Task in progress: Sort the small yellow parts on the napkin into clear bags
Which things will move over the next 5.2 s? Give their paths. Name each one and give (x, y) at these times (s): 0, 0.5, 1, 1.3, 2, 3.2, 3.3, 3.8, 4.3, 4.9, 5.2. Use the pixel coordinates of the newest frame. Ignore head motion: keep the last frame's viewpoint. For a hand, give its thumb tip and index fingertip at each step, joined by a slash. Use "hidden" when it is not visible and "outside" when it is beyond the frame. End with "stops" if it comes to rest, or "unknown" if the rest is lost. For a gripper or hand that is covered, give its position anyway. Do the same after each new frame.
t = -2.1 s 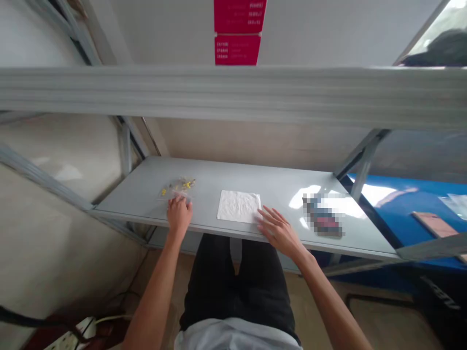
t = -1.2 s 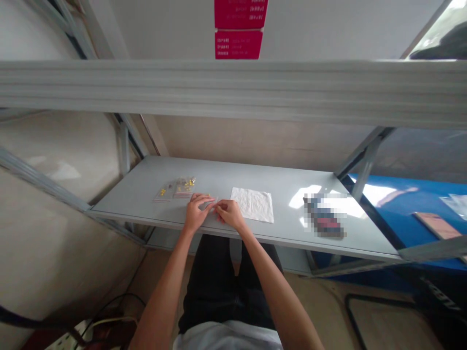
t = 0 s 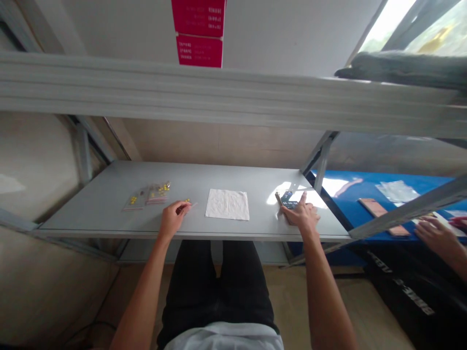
dark smartphone: (292, 205) (291, 187) stops
small clear zip bag: (188, 204) (187, 202) (198, 203) (197, 204) (194, 208) (218, 192) (218, 191) (219, 198) (249, 196) (259, 197) (259, 197)
left hand: (190, 206)/(191, 206) (191, 206)/(191, 203) (199, 202)/(201, 203) (196, 206)/(198, 205) (194, 211)/(195, 214) (212, 189)/(207, 181) (213, 188)/(210, 180) (210, 193)/(207, 183) (233, 223)/(236, 223) (228, 207)/(230, 208) (224, 216)/(225, 216)
right hand: (284, 207)/(305, 192) (283, 185)/(289, 174) (196, 200)/(196, 207) (200, 203)/(197, 209) (195, 207)/(195, 216) (230, 188)/(227, 188) (228, 190)/(227, 189) (229, 195)/(228, 195) (252, 191)/(251, 191) (238, 218)/(237, 218) (242, 215)/(239, 210)

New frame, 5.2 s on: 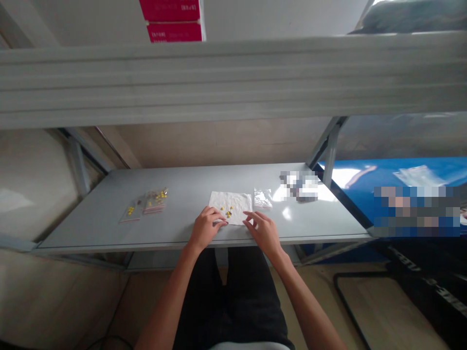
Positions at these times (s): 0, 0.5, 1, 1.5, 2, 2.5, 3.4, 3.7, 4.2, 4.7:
small clear zip bag: (263, 198) (263, 198) (265, 196) (267, 203) (268, 203) stops
small clear zip bag: (131, 211) (131, 211) (131, 211) (131, 211) (128, 216) (139, 218) (189, 200) (193, 200) (203, 198) (208, 200)
left hand: (226, 222)/(226, 222) (227, 213)/(228, 212) (214, 216)/(222, 209) (196, 220)/(199, 219) (134, 224)/(137, 220) (145, 221)/(148, 218) (192, 203)/(191, 195) (194, 205)/(191, 195) (206, 194)/(205, 196) (211, 198)/(211, 201)
right hand: (245, 220)/(241, 214) (242, 205)/(236, 206) (263, 208)/(257, 205) (260, 215)/(259, 211) (263, 215)/(262, 206) (245, 221)/(239, 217) (190, 197)/(192, 205) (198, 200)/(195, 206) (212, 193)/(209, 199) (212, 194)/(212, 200)

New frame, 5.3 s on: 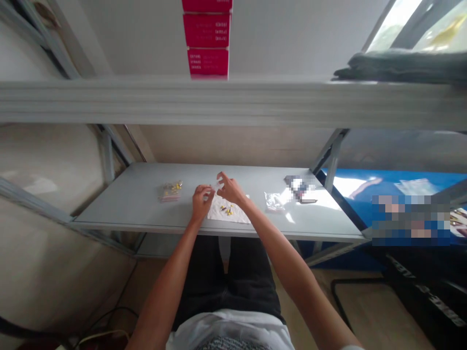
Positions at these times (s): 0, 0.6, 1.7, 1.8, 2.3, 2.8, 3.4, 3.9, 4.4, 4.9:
small clear zip bag: (215, 189) (216, 193) (223, 200) (223, 200) (222, 201) (225, 202) (284, 199) (278, 198) hidden hidden
small clear zip bag: hidden hidden hidden hidden hidden hidden hidden (170, 192) (182, 192) (191, 195)
left hand: (213, 193)/(213, 194) (209, 189)/(210, 189) (217, 196)/(215, 190) (218, 197)/(215, 190) (219, 198)/(218, 195) (220, 201)/(219, 195) (205, 194)/(209, 193) (176, 199)/(177, 195) (179, 186)/(179, 186) (197, 192)/(197, 191)
right hand: (219, 192)/(215, 185) (225, 192)/(219, 189) (233, 198)/(230, 200) (233, 198)/(230, 200) (232, 200)/(230, 202) (232, 200)/(231, 202) (282, 200)/(285, 196) (272, 202)/(269, 196) (249, 199)/(244, 197) (198, 193)/(196, 196)

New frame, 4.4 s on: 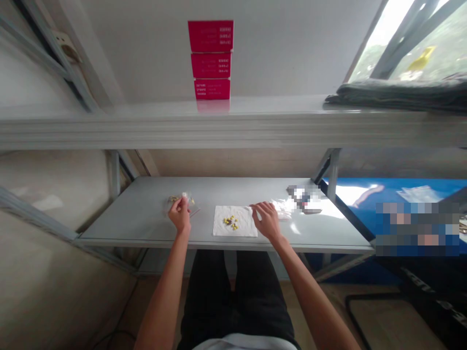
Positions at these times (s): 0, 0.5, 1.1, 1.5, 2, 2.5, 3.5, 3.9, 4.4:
small clear zip bag: (188, 204) (197, 207) (209, 208) (205, 206) (214, 199) (226, 208) (245, 209) (282, 206) (280, 208)
small clear zip bag: hidden hidden hidden hidden hidden hidden hidden (190, 204) (203, 204)
left hand: (184, 198)/(185, 198) (202, 203)/(203, 202) (212, 208)/(213, 211) (206, 205)/(206, 209) (212, 199)/(210, 194) (218, 203)/(214, 198) (215, 205)/(216, 205) (194, 210)/(198, 208) (206, 202)/(203, 199)
right hand: (254, 209)/(249, 207) (204, 204)/(202, 208) (210, 204)/(214, 209) (213, 206)/(214, 210) (221, 192)/(219, 191) (235, 207)/(232, 206) (251, 200)/(249, 201) (285, 200)/(288, 198) (222, 201)/(221, 205)

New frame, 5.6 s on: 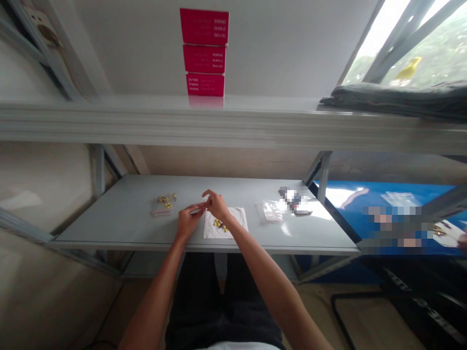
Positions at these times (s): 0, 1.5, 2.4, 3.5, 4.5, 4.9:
small clear zip bag: (202, 207) (206, 210) (214, 213) (275, 210) stops
small clear zip bag: hidden hidden hidden (169, 203) (208, 203) (214, 205)
left hand: (205, 209)/(205, 206) (202, 206)/(196, 198) (207, 210)/(206, 207) (179, 212)/(183, 203) (205, 199)/(203, 198) (214, 206)/(214, 204)
right hand: (205, 204)/(202, 199) (216, 199)/(214, 202) (222, 213)/(223, 212) (273, 206)/(274, 204) (217, 203)/(217, 207) (217, 203)/(216, 207)

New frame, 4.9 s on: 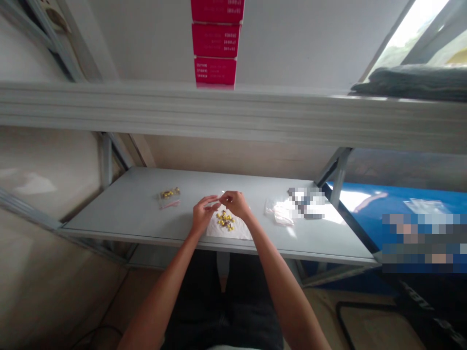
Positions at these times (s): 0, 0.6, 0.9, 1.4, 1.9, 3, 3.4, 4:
small clear zip bag: (219, 202) (219, 203) (217, 204) (218, 200) (218, 206) (225, 211) (225, 211) (233, 207)
left hand: (219, 203)/(219, 201) (221, 206)/(222, 209) (218, 206)/(218, 210) (213, 201)/(212, 197) (211, 198)/(207, 193) (221, 206)/(219, 203) (222, 208)/(220, 206) (208, 201)/(210, 199)
right hand: (222, 200)/(220, 204) (224, 202)/(221, 207) (221, 203)/(219, 208) (225, 200)/(223, 193) (230, 199)/(224, 199) (232, 206)/(232, 207) (233, 206)/(234, 207) (245, 201)/(242, 202)

